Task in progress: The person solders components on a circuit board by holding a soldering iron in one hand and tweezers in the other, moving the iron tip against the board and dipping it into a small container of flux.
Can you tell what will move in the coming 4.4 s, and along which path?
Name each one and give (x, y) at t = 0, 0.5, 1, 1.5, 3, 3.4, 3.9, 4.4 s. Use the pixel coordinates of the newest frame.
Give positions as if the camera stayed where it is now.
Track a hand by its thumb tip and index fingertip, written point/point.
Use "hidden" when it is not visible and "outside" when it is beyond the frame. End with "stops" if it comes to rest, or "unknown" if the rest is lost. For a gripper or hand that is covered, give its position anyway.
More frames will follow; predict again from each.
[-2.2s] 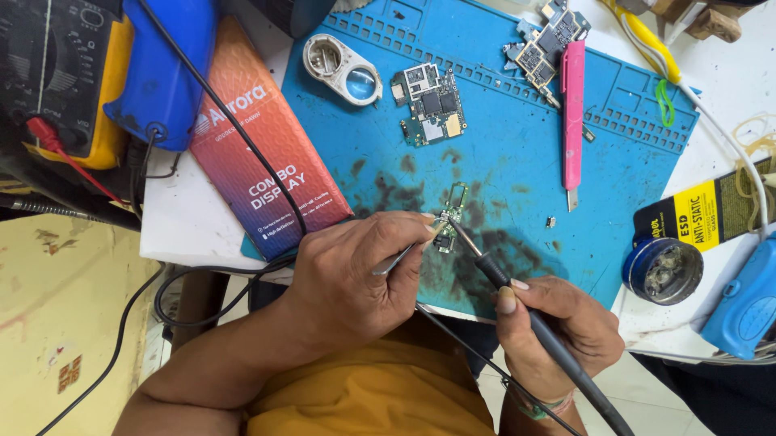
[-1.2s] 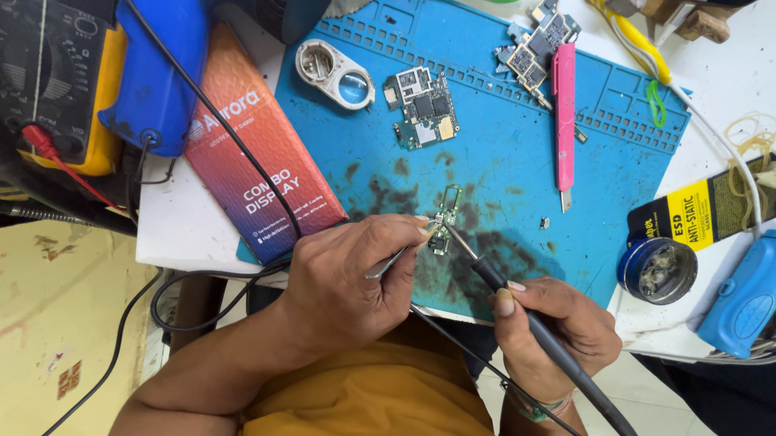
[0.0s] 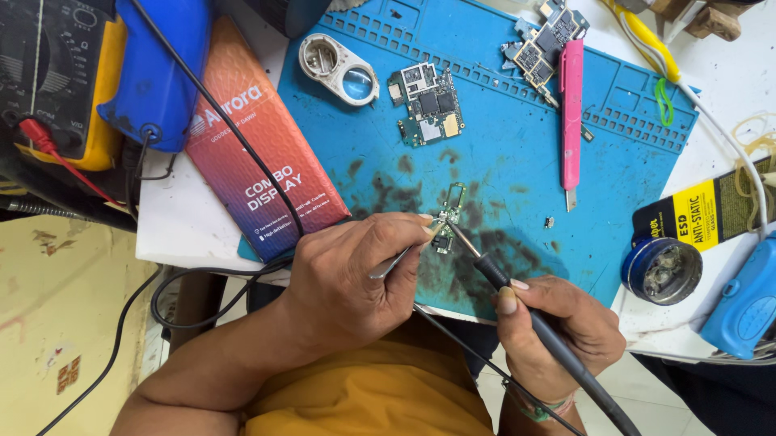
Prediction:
black soldering iron: (538, 326) (538, 325) (539, 326) (537, 327) (541, 323) (541, 323) (566, 320) (481, 280)
metal tweezers: (403, 252) (402, 252) (403, 252) (402, 252) (403, 251) (403, 252) (402, 249) (316, 252)
small green circuit board: (450, 218) (450, 218) (450, 218) (450, 218) (450, 218) (450, 218) (450, 218) (441, 242)
left hand: (417, 247)/(417, 228) (415, 248)/(416, 226) (418, 246)/(418, 227) (417, 245)/(416, 228) (417, 245)/(417, 227) (417, 247)/(418, 226) (415, 243)/(417, 225) (361, 246)/(326, 233)
right hand: (508, 289)/(520, 285) (508, 290)/(522, 284) (507, 290)/(523, 285) (507, 289)/(519, 287) (510, 288)/(524, 282) (509, 286)/(520, 286) (551, 293)/(558, 288) (458, 249)/(449, 212)

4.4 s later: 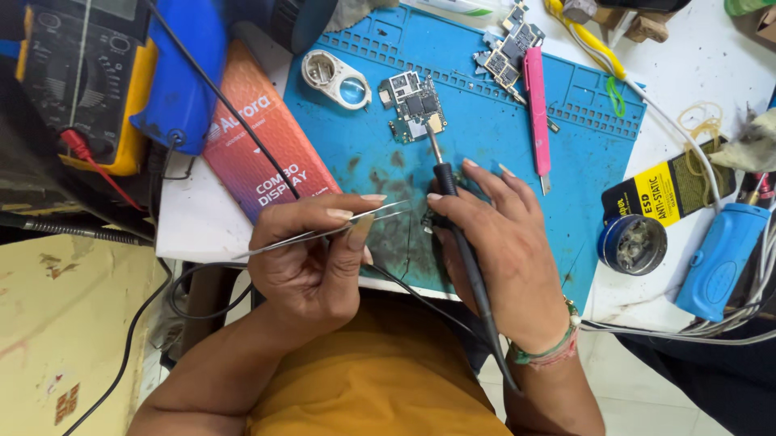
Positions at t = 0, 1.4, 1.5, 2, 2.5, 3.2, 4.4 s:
black soldering iron: (467, 254) (517, 302) (509, 299) stops
metal tweezers: (321, 233) (394, 210) (393, 211) (394, 215) (397, 221) (399, 226) (401, 230)
small green circuit board: (429, 222) (435, 202) stops
left hand: (359, 227)/(329, 214) (409, 207)/(408, 199) (409, 209)/(406, 199) (412, 213)/(408, 200) (412, 214)/(409, 202) (413, 219)/(413, 204) (413, 223)/(413, 208)
right hand: (445, 231)/(434, 196) (497, 261)/(507, 239) (487, 264)/(501, 249) (478, 263)/(495, 258) stops

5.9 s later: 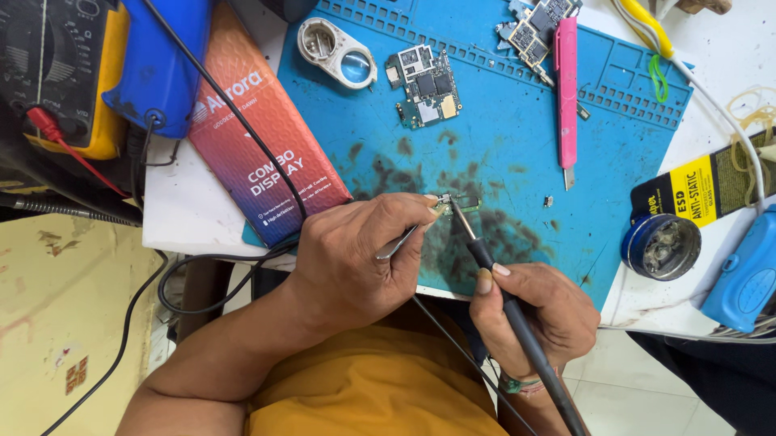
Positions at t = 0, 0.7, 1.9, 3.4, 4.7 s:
black soldering iron: (514, 314) (565, 335) (583, 298) (611, 332) (503, 320)
metal tweezers: (406, 234) (405, 233) (525, 276) (400, 213) (426, 237)
small green circuit board: (449, 205) (449, 207) (466, 209) (460, 207) (458, 199)
round blue flux tin: (662, 246) (662, 246) (535, 258) (594, 231) (594, 231)
left hand: (419, 226)/(420, 212) (420, 225)/(420, 210) (516, 276)/(543, 260) (432, 208)/(420, 199) (438, 228)/(445, 212)
right hand: (487, 271)/(501, 267) (551, 313)/(559, 283) (501, 284)/(604, 256) (586, 292)/(649, 263) (476, 277)/(491, 270)

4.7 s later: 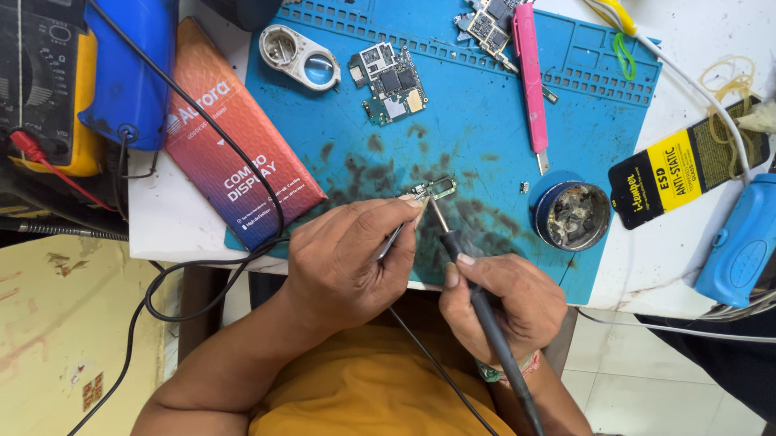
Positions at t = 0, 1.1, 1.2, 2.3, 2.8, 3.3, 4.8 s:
left hand: (409, 221)/(410, 203) (398, 213)/(399, 202) stops

